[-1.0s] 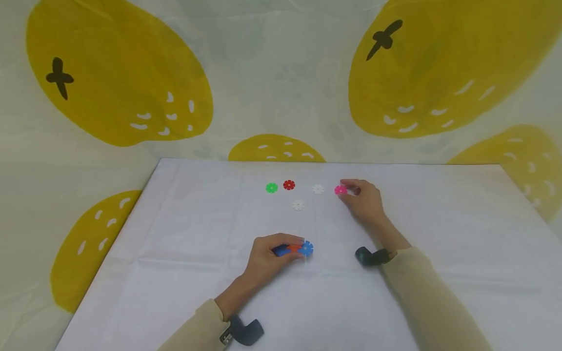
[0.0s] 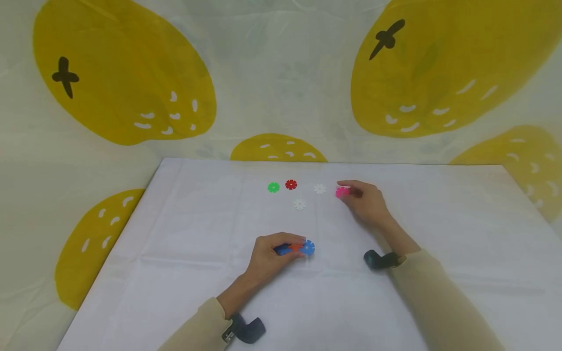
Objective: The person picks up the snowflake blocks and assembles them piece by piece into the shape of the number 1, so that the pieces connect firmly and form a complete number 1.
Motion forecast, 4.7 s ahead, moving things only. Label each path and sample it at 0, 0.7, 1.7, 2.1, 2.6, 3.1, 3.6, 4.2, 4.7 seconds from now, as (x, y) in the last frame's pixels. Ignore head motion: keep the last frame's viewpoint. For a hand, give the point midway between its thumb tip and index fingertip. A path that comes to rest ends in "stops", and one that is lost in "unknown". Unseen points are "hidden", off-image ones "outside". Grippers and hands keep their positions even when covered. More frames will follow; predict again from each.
pink snowflake block: (342, 192) (337, 217) (323, 242) (320, 244) (319, 244) (318, 246) (317, 248) (317, 247) (321, 242)
right hand: (348, 190) (341, 217) (328, 242) (326, 245) (324, 246) (322, 248) (319, 251) (322, 248) (327, 246)

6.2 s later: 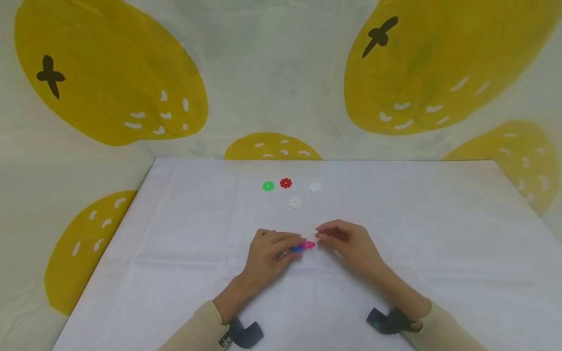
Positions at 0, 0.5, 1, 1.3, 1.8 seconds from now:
right hand: (324, 236) (317, 209) (306, 203) (304, 202) (303, 198)

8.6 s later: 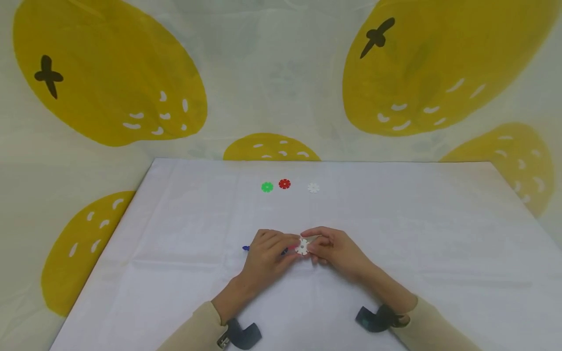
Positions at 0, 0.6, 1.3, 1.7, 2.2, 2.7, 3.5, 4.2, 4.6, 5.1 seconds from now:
white snowflake block: (313, 187) (313, 187) (313, 187) (313, 187) (313, 187) (313, 186) (318, 187) (317, 196) (319, 202) (319, 214)
right hand: (310, 244) (309, 244) (326, 216) (326, 194) (322, 186) (319, 186) (319, 188) (325, 192) (327, 200) (328, 212)

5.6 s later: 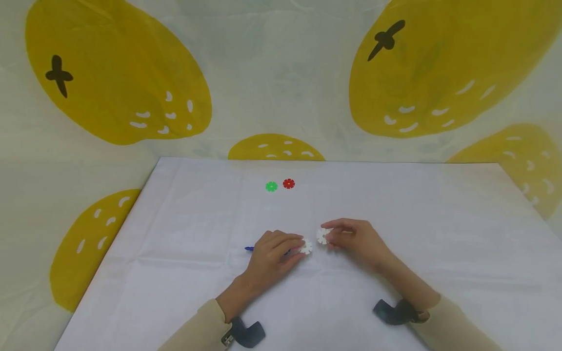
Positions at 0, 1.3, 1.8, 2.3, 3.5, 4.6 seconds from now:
blue and orange snowflake block chain: (268, 251) (251, 249) stops
white snowflake block: (323, 236) (314, 245) (313, 246) (312, 247) (313, 246) (308, 246)
right hand: (331, 233) (325, 247) (322, 250) (322, 252) (323, 252) (323, 246)

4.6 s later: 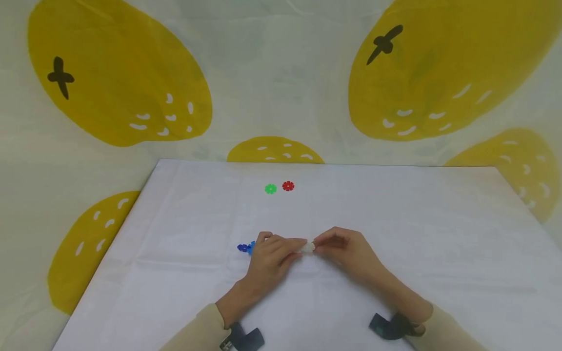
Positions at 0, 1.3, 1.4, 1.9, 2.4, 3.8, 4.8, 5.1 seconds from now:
red snowflake block: (288, 186) (288, 186) (288, 186) (289, 187) (289, 186) (298, 196) (328, 241) (327, 246)
right hand: (322, 248) (299, 187) (297, 185) (295, 184) (294, 184) (303, 195) (332, 239) (331, 245)

